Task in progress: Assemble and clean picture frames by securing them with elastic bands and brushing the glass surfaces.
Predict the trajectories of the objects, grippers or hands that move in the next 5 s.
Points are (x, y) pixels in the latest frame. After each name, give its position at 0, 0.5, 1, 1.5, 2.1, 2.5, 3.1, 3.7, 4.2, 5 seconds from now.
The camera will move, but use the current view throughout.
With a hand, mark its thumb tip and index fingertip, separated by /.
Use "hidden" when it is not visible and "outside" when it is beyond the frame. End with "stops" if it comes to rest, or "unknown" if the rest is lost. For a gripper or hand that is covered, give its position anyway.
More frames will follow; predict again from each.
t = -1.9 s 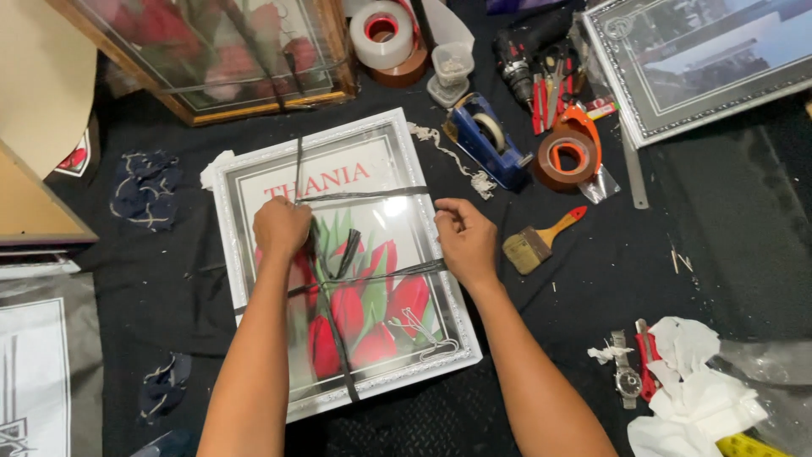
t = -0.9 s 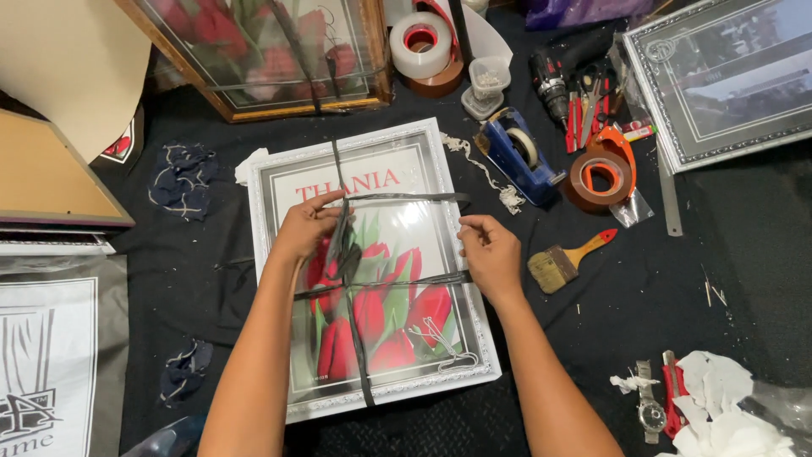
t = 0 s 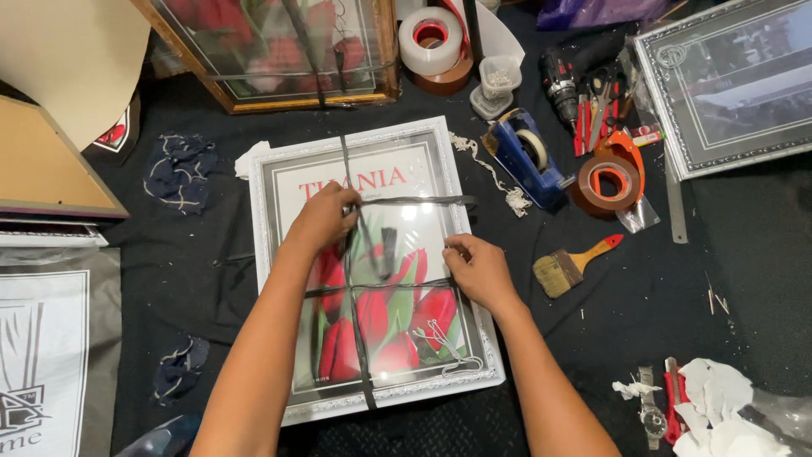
black elastic band: (353, 241) (349, 235) (346, 231) (334, 233) (341, 242) (344, 237) (341, 251) (342, 246) (343, 242) (338, 247)
left hand: (354, 216)/(358, 206) (350, 196)/(341, 198) (349, 184)/(353, 183) (331, 187)/(335, 195) (328, 191)/(310, 195) (256, 166)/(253, 174) (338, 222)/(328, 198) (335, 202)/(336, 185) (342, 207)/(332, 182) (335, 207)/(334, 194)

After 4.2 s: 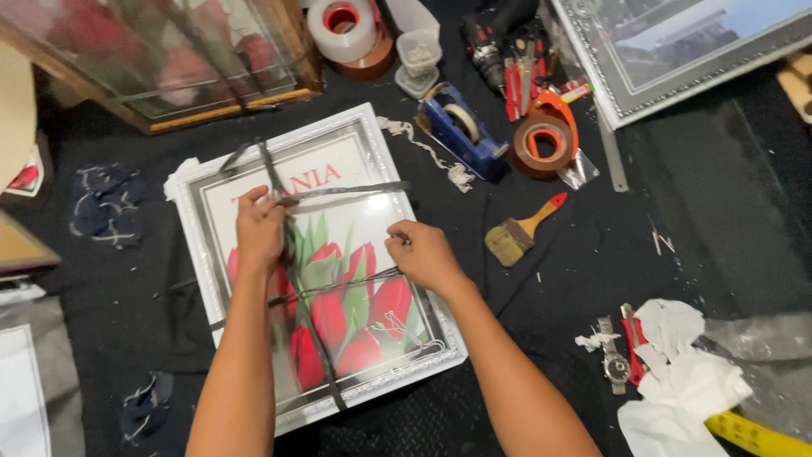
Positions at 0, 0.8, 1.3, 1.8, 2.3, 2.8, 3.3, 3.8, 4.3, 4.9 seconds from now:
black elastic band: (289, 248) (284, 254) (289, 251) (285, 256) (279, 251) (284, 255) (268, 312) (295, 307) (296, 307) (303, 308)
left hand: (280, 212)/(265, 188) (273, 213)/(269, 200) (284, 219)/(289, 207) (293, 226)/(293, 232) (255, 195)/(261, 196) (255, 198)/(252, 195) (16, 294)/(61, 331) (298, 338)/(276, 323) (301, 331)/(272, 313) (301, 314)/(300, 322)
right hand: (393, 240)/(388, 233) (390, 243)/(386, 237) (388, 241)/(386, 233) (389, 242)/(387, 234) (392, 242)/(389, 234) (392, 242)/(389, 234) (389, 248)/(386, 239) (352, 308)/(345, 285) (339, 293)/(338, 290) (339, 296)/(337, 291)

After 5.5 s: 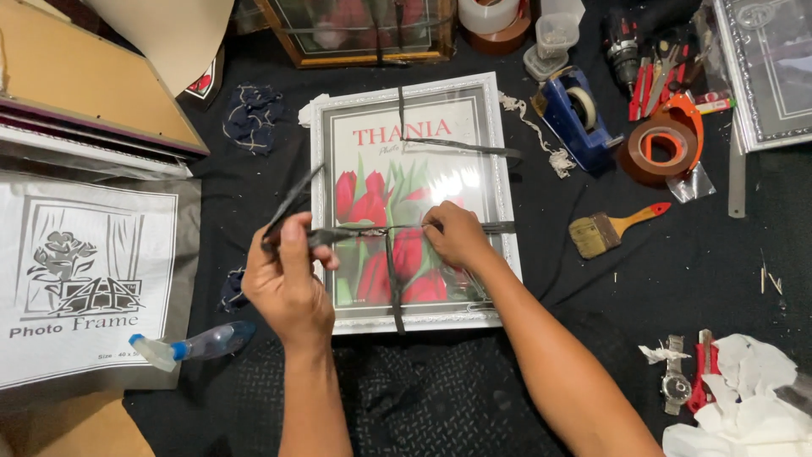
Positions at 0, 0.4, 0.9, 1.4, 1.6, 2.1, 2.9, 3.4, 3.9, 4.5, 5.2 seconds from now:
white picture frame with red tulip print: (414, 202) (414, 202) (414, 202) (414, 202) (414, 202) (410, 210) (418, 219) (414, 218) (415, 209) (414, 202) (409, 209)
black elastic band: (374, 230) (389, 236) (395, 237) (324, 241) (246, 192) (166, 346) (169, 266) (160, 266) (137, 326) stops
left hand: (291, 225)/(306, 218) (379, 237)/(375, 235) (378, 248)/(375, 244) (297, 244)/(241, 237) (223, 235)/(158, 253) (329, 285)/(307, 277) (303, 257)/(311, 258) (309, 255)/(313, 257) (312, 262)/(305, 262) (325, 293)/(310, 282) (309, 281)/(304, 294)
right hand: (426, 228)/(425, 226) (421, 226)/(421, 224) (428, 233)/(423, 229) (471, 206)/(464, 207) (484, 213)/(474, 208) (538, 292)/(550, 291) (489, 73)/(494, 78) (524, 88)/(528, 79) (481, 247)/(503, 205) (499, 257)/(518, 249) (494, 242)/(507, 252)

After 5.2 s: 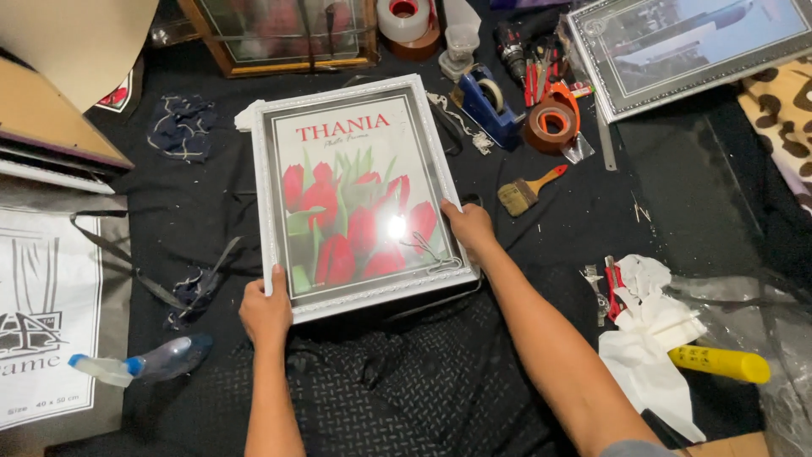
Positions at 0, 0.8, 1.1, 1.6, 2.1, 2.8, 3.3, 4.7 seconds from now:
white picture frame with red tulip print: (362, 194) (319, 124) (291, 87) (351, 158) (307, 223) (341, 202) (352, 211) (350, 196)
left hand: (277, 267)/(270, 285) (180, 215)/(163, 219) unknown
right hand: (445, 204)/(455, 215) (432, 231)/(420, 223) (418, 229)/(407, 212) (371, 280)/(367, 253) (528, 173)/(471, 176) (455, 201)/(468, 208) (457, 198)/(474, 209) (518, 185)/(541, 193)

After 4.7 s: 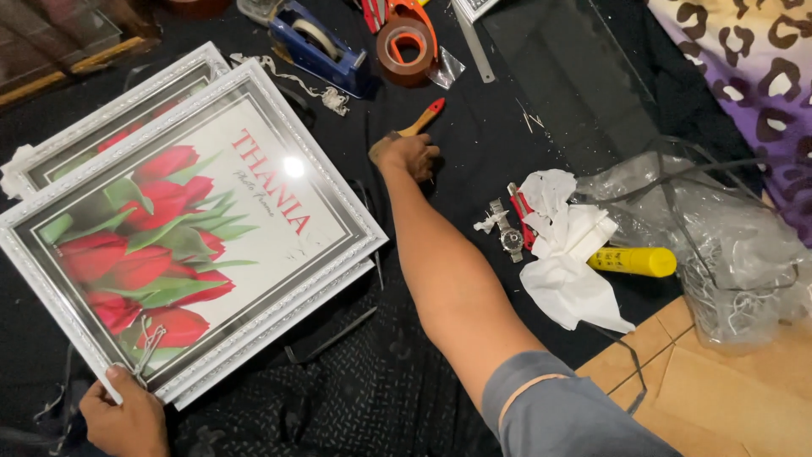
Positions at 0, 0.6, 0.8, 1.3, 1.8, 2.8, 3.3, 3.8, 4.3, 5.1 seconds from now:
white picture frame with red tulip print: (193, 228) (179, 238) (187, 241) (178, 242) (178, 242) (178, 242) (178, 242) (186, 243) (172, 238) (190, 231)
paintbrush with red-tipped wooden handle: (409, 131) (327, 188) (328, 211) (48, 416) (276, 238) (260, 257) (80, 323) (139, 300) (188, 227) (105, 261)
left hand: (110, 367)/(109, 380) (159, 386)/(105, 387) (126, 407)/(79, 413) outside (63, 454)/(122, 403) (40, 446)/(83, 417) (43, 456)/(90, 423) (62, 416)/(80, 401) (55, 417)/(76, 399) (65, 403)/(102, 381)
right hand: (389, 139)/(418, 139) (317, 206)/(320, 186) (328, 224)/(335, 218) (68, 419)/(69, 403) (259, 246)/(275, 244) (253, 256)/(271, 249) (80, 320)/(76, 301) (138, 296)/(144, 287) (184, 230)/(178, 216) (98, 253)/(100, 235)

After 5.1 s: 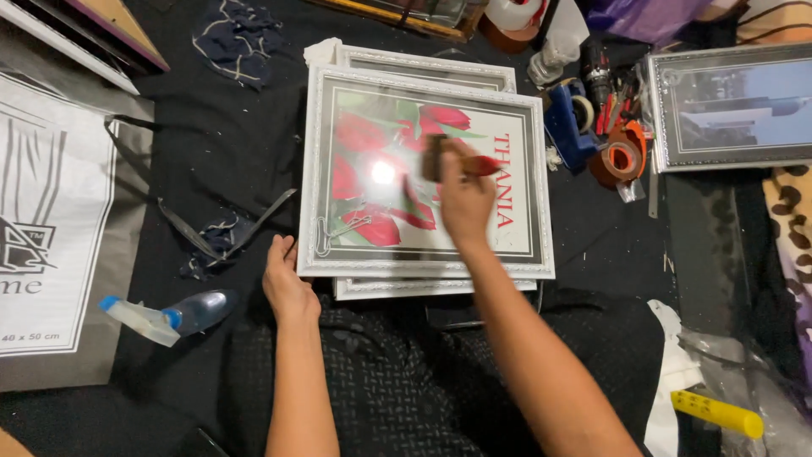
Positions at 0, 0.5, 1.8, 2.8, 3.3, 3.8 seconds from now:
paintbrush with red-tipped wooden handle: (457, 163) (379, 178) (520, 115) (534, 129) (361, 85) (459, 100)
left hand: (278, 237)/(291, 239) (268, 240)/(284, 241) (281, 240)/(278, 237) (283, 239)/(282, 241) (272, 245)/(273, 246) (280, 241)/(282, 239)
right hand: (446, 154)/(449, 143) (377, 175)/(379, 159) (506, 113)/(504, 122) (525, 124)/(528, 129) (357, 81)/(355, 70) (454, 103)/(458, 113)

